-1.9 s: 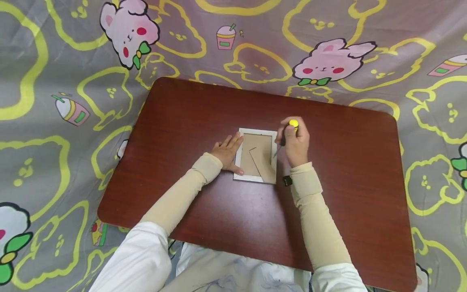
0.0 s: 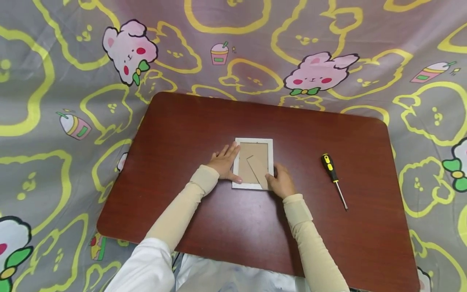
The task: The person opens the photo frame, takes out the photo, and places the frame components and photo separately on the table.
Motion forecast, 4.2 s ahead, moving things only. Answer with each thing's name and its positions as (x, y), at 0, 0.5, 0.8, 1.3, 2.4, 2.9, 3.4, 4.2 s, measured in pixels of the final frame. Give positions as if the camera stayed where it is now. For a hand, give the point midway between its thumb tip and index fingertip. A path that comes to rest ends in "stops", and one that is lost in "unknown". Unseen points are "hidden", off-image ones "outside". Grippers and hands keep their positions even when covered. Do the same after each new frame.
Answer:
wooden photo frame: (253, 164) (254, 162) (255, 159) (255, 152) (261, 142) (260, 145) (260, 150) (261, 153)
brown backing board with stand: (253, 164) (254, 162) (256, 160) (255, 148) hidden hidden hidden hidden
deer picture photo: hidden hidden hidden hidden (265, 138) (261, 147) (261, 151) (261, 153)
left hand: (241, 163) (243, 158) (249, 148) (264, 140) (256, 139) (248, 139) (245, 144) (241, 149)
right hand: (270, 169) (272, 167) (269, 165) (262, 157) (258, 152) (274, 153) (278, 154) (277, 158)

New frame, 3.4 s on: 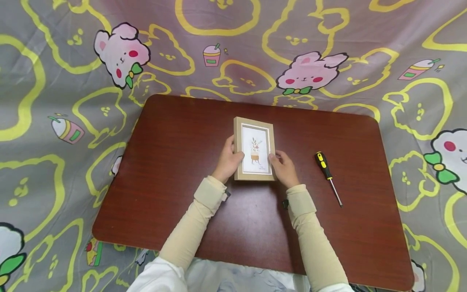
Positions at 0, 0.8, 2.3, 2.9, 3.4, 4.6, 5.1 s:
wooden photo frame: (255, 149) (255, 153) (256, 163) (255, 158) (245, 143) (228, 124) (225, 123)
deer picture photo: (255, 150) (255, 153) (255, 164) (251, 168) stops
clear plastic pane: (255, 150) (255, 153) (255, 164) (251, 168) stops
left hand: (239, 144) (236, 149) (239, 159) (237, 152) (228, 138) (215, 121) (212, 119)
right hand: (272, 153) (271, 157) (273, 166) (270, 161) (262, 146) (244, 128) (241, 128)

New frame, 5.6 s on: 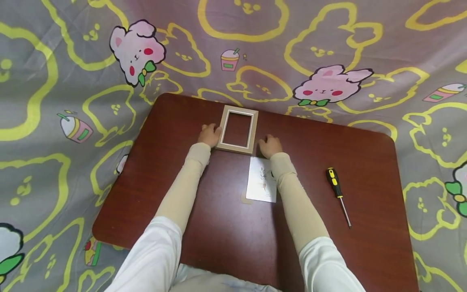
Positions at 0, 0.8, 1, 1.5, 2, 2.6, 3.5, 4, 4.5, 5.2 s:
deer picture photo: (261, 179) (261, 179) (265, 183) (267, 196) stops
clear plastic pane: (261, 179) (261, 179) (265, 183) (267, 196) (268, 197) (269, 196) (280, 167) (286, 150) (290, 139) (289, 140)
left hand: (217, 125) (242, 176) (255, 183) (256, 197) (258, 199) (259, 199) (267, 174) (273, 156) (278, 148) (280, 149)
right hand: (264, 138) (281, 180) (275, 187) (279, 200) (279, 201) (280, 201) (284, 184) (292, 165) (295, 155) (293, 155)

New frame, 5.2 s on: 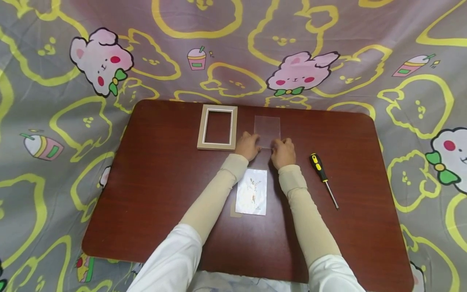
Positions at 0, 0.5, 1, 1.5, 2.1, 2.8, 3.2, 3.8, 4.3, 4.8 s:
brown backing board with stand: (233, 212) (233, 212) (233, 212) (233, 212) (228, 217) (194, 216) (191, 217) (206, 195) stops
deer picture photo: (252, 191) (252, 191) (252, 191) (252, 191) (245, 191) (215, 189) (214, 189) (212, 188) (218, 184) (241, 186)
left hand: (261, 142) (260, 144) (257, 143) (237, 174) (231, 186) (201, 184) (201, 185) (195, 182) (202, 182) (226, 182)
right hand: (273, 146) (273, 148) (276, 150) (278, 181) (258, 194) (226, 193) (223, 196) (225, 192) (231, 190) (255, 193)

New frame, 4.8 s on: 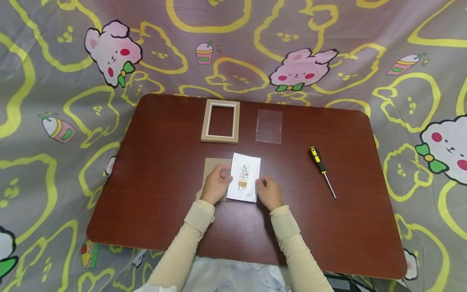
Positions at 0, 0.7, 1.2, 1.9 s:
deer picture photo: (244, 177) (266, 180) (269, 184) (268, 186)
left hand: (230, 172) (252, 178) (255, 182) (253, 183)
right hand: (258, 183) (282, 185) (286, 189) (283, 191)

